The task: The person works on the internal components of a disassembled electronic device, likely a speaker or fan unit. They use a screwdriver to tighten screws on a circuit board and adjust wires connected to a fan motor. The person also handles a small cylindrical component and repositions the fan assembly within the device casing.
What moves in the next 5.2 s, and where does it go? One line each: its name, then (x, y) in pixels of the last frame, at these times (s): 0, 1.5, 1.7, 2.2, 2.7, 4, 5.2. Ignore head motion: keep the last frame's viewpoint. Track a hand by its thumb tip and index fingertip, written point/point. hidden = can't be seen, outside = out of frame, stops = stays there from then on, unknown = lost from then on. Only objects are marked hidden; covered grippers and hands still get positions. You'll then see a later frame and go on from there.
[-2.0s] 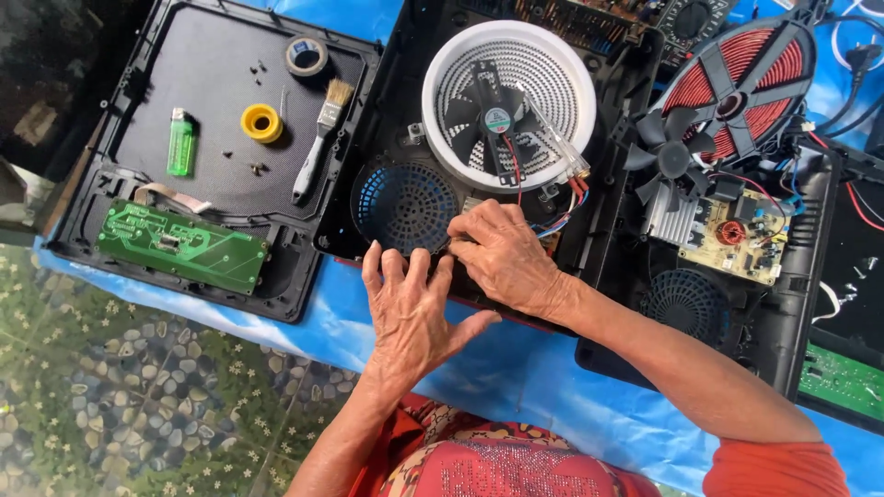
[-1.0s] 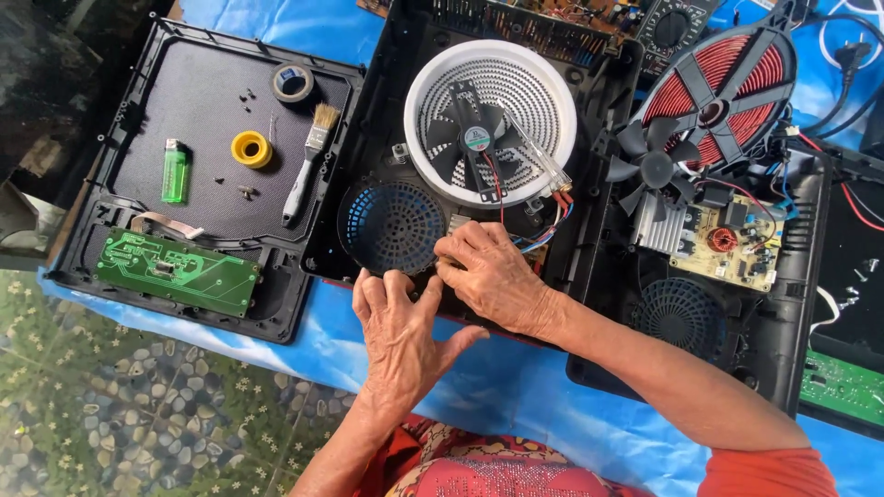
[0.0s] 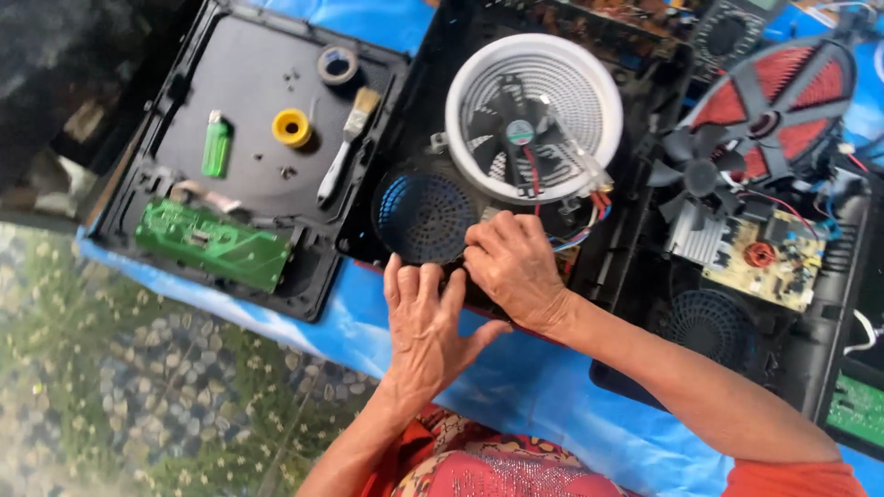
right hand: (462, 259)/(481, 260) (477, 262)/(475, 259) stops

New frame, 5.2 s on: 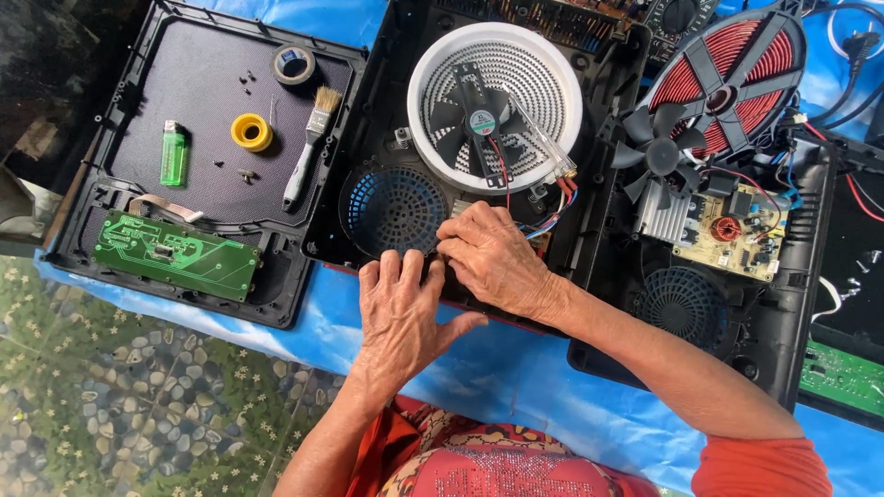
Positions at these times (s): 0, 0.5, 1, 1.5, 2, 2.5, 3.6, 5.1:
clear tester screwdriver with brass cap: (543, 135) (543, 135) (534, 129) (580, 120) (506, 249) (510, 249) (530, 259) (523, 261)
right hand: (446, 256)/(445, 252) (461, 242)/(451, 235) (546, 170)/(567, 157) (610, 144)/(600, 118) (506, 253)/(503, 236) (506, 248)/(498, 240) (473, 281)/(450, 257) (466, 271)/(443, 261)

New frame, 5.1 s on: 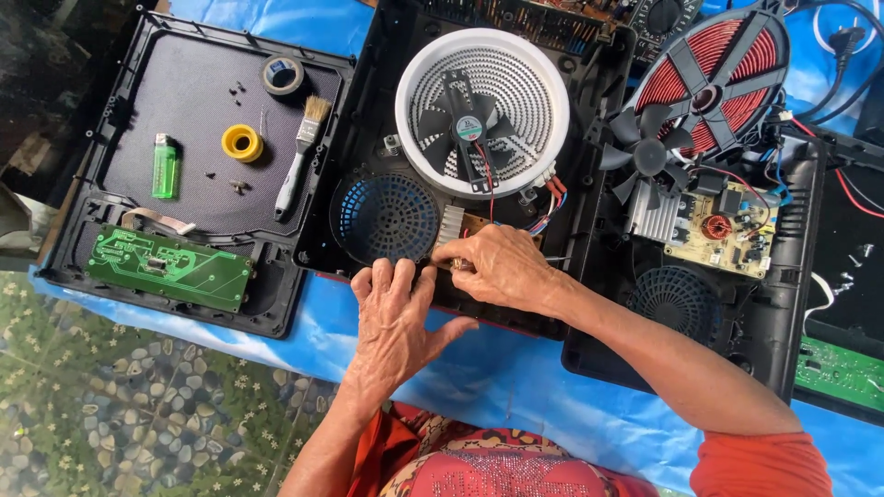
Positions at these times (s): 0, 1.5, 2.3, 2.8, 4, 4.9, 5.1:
clear tester screwdriver with brass cap: (514, 262) (512, 264) (512, 265) (512, 265) (395, 269) (398, 225) (416, 239)
left hand: (472, 317)/(429, 276) (473, 315)/(431, 269) (472, 318)/(429, 270) (472, 316)/(430, 268) (406, 281)/(395, 282) (392, 228)/(394, 241) (416, 239)/(401, 248)
right hand: (457, 274)/(435, 265) (454, 279)/(435, 263) (453, 280)/(433, 263) (455, 276)/(429, 258) (411, 317)/(390, 297) (427, 254)/(446, 261) (431, 253)/(451, 260)

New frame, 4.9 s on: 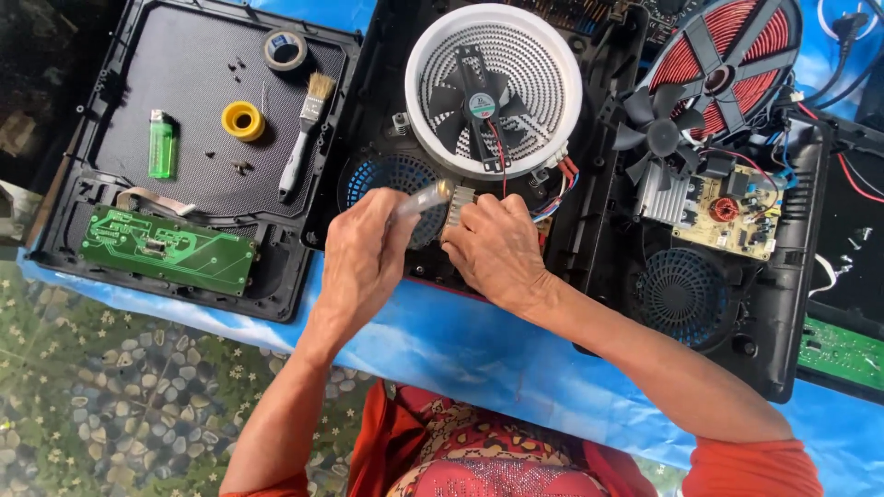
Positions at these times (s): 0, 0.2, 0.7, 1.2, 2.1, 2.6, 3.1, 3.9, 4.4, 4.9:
clear tester screwdriver with brass cap: (414, 204) (430, 220) (422, 209) (408, 211) (406, 216) (409, 216) (411, 216) (414, 217) stops
left hand: (409, 208)/(410, 221) (430, 221)/(414, 230) (418, 226)/(403, 229) (408, 206)/(403, 221) (403, 210)/(403, 217) (405, 209)/(406, 218) stops

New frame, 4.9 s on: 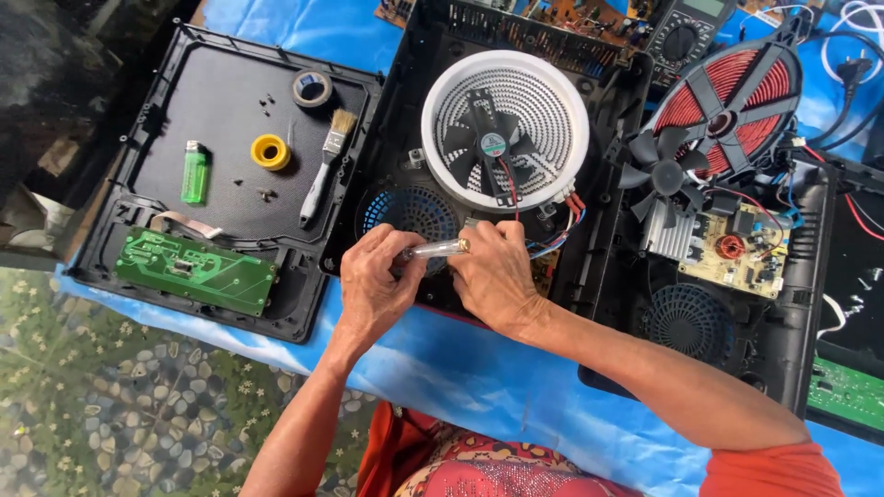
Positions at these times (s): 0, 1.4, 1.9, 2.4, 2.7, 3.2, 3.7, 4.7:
clear tester screwdriver with brass cap: (431, 250) (433, 250) (456, 232) (455, 230) (459, 233) (451, 239) (441, 262) (444, 280)
left hand: (424, 244)/(422, 253) (429, 248)/(424, 255) (468, 235)/(458, 236) (465, 238)/(455, 235) (465, 240)/(457, 232) (447, 252)/(453, 230) (460, 269)/(449, 255) (461, 276)/(449, 266)

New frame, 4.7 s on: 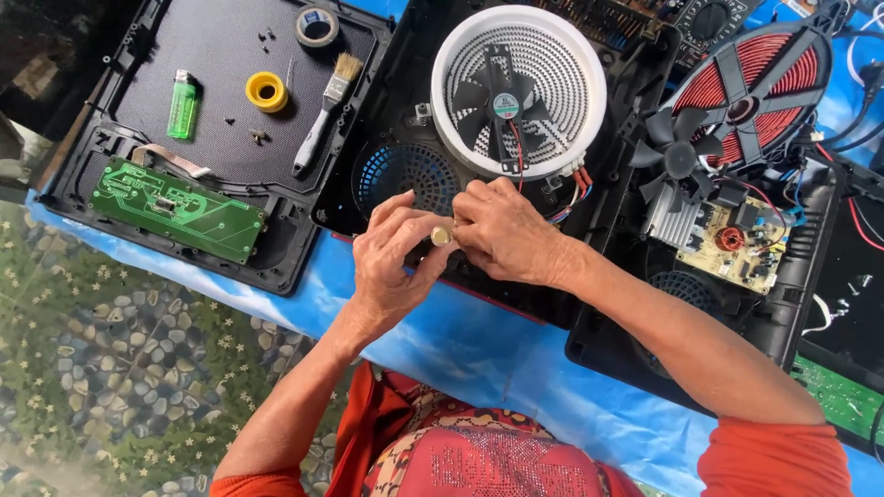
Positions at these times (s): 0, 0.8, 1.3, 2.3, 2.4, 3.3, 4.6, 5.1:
clear tester screwdriver with brass cap: (441, 239) (431, 246) (443, 248) (454, 248) (452, 247) (449, 242) (501, 203) (499, 205)
left hand: (459, 237)/(447, 225) (447, 241)/(441, 241) (448, 240)/(448, 239) (458, 249)/(459, 229) (456, 246)/(453, 230) (503, 296)/(446, 271) (509, 301)/(453, 249) (508, 299)/(454, 247)
right hand: (459, 246)/(473, 246) (461, 245)/(469, 245) (459, 237)/(469, 238) (440, 261)/(427, 241) (440, 257)/(429, 236) (436, 250)/(427, 227) (495, 202)/(498, 188) (495, 201)/(497, 191)

